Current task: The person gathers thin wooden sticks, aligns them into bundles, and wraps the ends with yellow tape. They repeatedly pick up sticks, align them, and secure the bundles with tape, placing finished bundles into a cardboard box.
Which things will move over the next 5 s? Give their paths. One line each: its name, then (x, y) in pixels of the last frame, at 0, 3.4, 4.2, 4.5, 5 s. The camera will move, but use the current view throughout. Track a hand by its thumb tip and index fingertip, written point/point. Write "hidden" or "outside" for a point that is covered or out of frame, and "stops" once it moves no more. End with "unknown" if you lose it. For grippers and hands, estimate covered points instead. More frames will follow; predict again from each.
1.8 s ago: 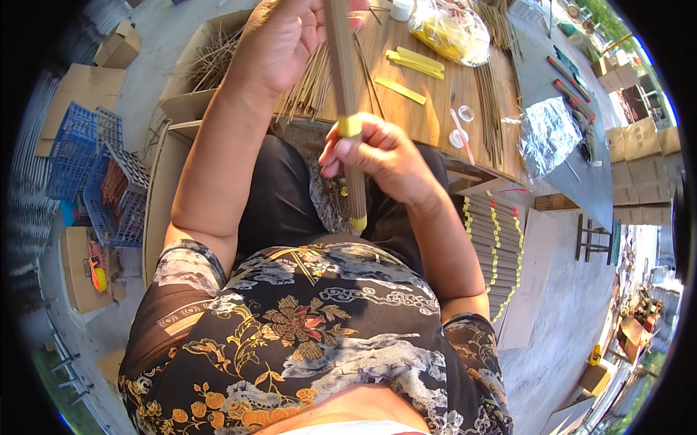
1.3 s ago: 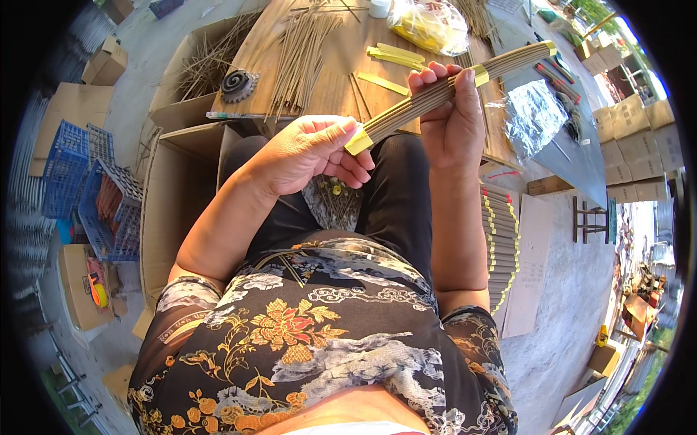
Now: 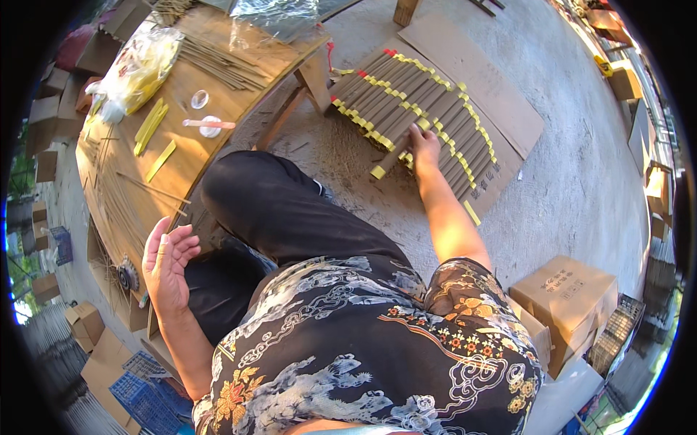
untaped bunch of thin wooden sticks: hidden hidden (233, 329) (201, 352) (148, 389)
pair of loose wooden sticks: (153, 190) (153, 190) (153, 190) (146, 189) (136, 188)
left hand: (165, 239)/(169, 220) (253, 328)/(254, 328) (244, 331)/(242, 327) (213, 355)/(211, 352) (151, 382)/(151, 381)

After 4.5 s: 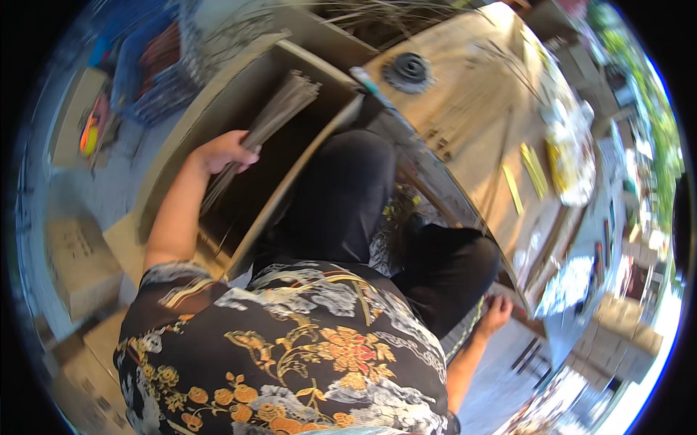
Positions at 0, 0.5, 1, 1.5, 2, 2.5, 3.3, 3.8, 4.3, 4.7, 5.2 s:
untaped bunch of thin wooden sticks: (256, 136) (233, 58) (445, 0) (566, 143) (553, 151) (532, 110) (495, 94) (465, 55) (531, 158) (567, 158) (572, 164)
pair of loose wooden sticks: (500, 158) (502, 141) hidden hidden hidden hidden hidden hidden hidden hidden hidden
short thin wooden stick: hidden hidden hidden hidden hidden hidden (532, 232) (466, 237) hidden hidden hidden
left hand: (255, 161)/(255, 151) (254, 74)/(249, 67) unknown
right hand: (498, 296)/(500, 291) (475, 178)/(488, 177) (507, 164)/(509, 159) (509, 170)/(533, 152) (500, 163)/(509, 152) (465, 202)/(467, 188) (526, 240)/(530, 193) (497, 237)/(484, 240) (497, 197)/(502, 170) (518, 166)/(523, 155) (518, 181)/(516, 175)

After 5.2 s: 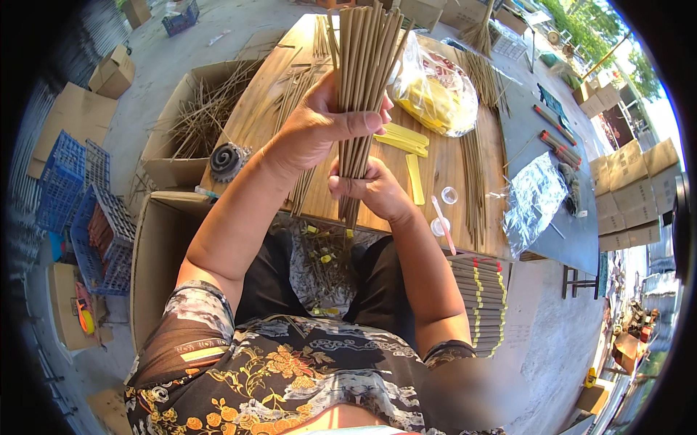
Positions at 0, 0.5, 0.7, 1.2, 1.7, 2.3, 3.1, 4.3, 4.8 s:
untaped bunch of thin wooden sticks: (356, 120) (336, 195) (335, 192) (339, 189) (354, 189) (344, 180) (361, 133) (359, 128) (342, 127)
left hand: (378, 124)/(382, 84) (326, 81)/(363, 83) (347, 77)/(345, 90) (369, 81)/(370, 88) (376, 156)/(390, 146) (330, 114)/(384, 107) (391, 135)/(395, 103) (342, 77)/(338, 61) unknown
right hand: (332, 181)/(333, 177) (355, 260)/(338, 260) (333, 264)/(316, 231) (316, 238)/(317, 201) (347, 252)/(336, 248) (339, 253)/(332, 248) (336, 167)/(334, 155) (331, 158)/(338, 157) (324, 151)/(332, 148)

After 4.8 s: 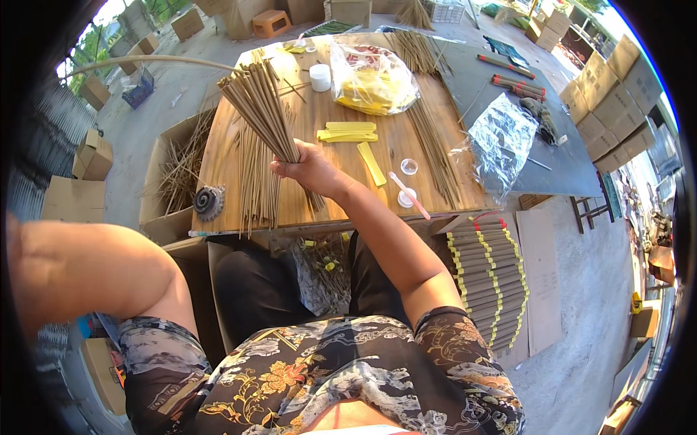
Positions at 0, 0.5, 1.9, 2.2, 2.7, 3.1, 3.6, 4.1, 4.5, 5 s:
untaped bunch of thin wooden sticks: (281, 141) (280, 149) (295, 137) (280, 132) (299, 125) (290, 147) (288, 131) (287, 131) (278, 165) (282, 195)
right hand: (273, 166)/(279, 162) (268, 164)/(268, 158) (283, 175)/(283, 171) (278, 176)/(278, 171) (287, 164)/(286, 150) (287, 184)/(290, 187) (284, 173)/(281, 161) (288, 169)/(298, 155) (276, 208)/(283, 204) (285, 233)/(295, 232)

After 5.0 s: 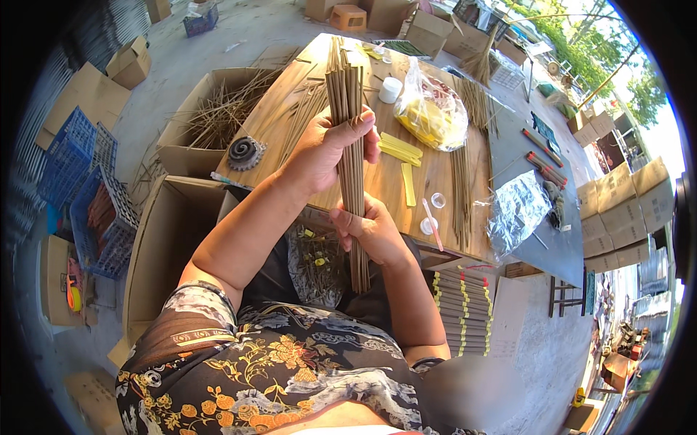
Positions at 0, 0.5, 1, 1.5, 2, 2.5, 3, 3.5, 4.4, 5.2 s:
untaped bunch of thin wooden sticks: (352, 176) (341, 195) (340, 210) (335, 218) (333, 220) (331, 222) (330, 218) (330, 213) stops
single thin wooden stick: hidden hidden hidden hidden hidden hidden hidden hidden (309, 207) (293, 170)
left hand: (367, 117)/(372, 118) (351, 144)/(360, 139) (345, 192)/(356, 168) (332, 187)/(347, 172) (323, 200)/(350, 185) (313, 198)/(347, 182) (313, 185)/(328, 164) (293, 150)/(293, 139) (296, 142)/(297, 139) (263, 113)/(268, 114)
right hand: (335, 211)/(340, 215) (324, 238)/(329, 238) (336, 247)/(338, 251) (335, 237)/(322, 239) (337, 236)/(318, 237) (337, 240)/(318, 240) (331, 251)/(316, 235) (323, 248)/(321, 238) (330, 253)/(320, 238) (332, 247)/(323, 233)

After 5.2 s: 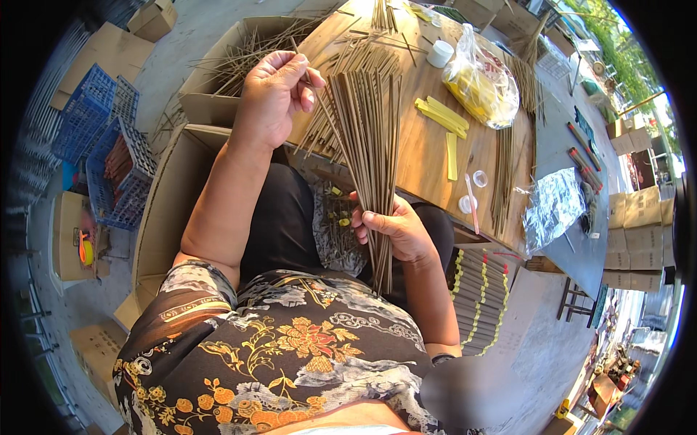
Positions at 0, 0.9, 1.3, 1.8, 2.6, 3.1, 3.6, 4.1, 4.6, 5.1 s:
untaped bunch of thin wooden sticks: (374, 179) (391, 174) (380, 174) (378, 179) (373, 181) (376, 182) (408, 83) (420, 95) (417, 106) (389, 105)
left hand: (301, 58)/(307, 60) (240, 20)/(233, 24) (379, 125)/(398, 121) (357, 137)/(397, 126) (366, 132)/(384, 126) (379, 127)/(390, 121) (462, 71)/(448, 68) (460, 111)/(454, 108) (453, 84)/(444, 86) (418, 78)/(409, 86)
right hand: (367, 216)/(357, 199) (382, 202)/(373, 188) (375, 204)/(359, 196) (379, 204)/(356, 200) (378, 207)/(357, 205) (369, 217)/(353, 209) (381, 135)/(407, 115) (393, 132)/(406, 118) (387, 145)/(394, 150) (380, 153)/(393, 160)

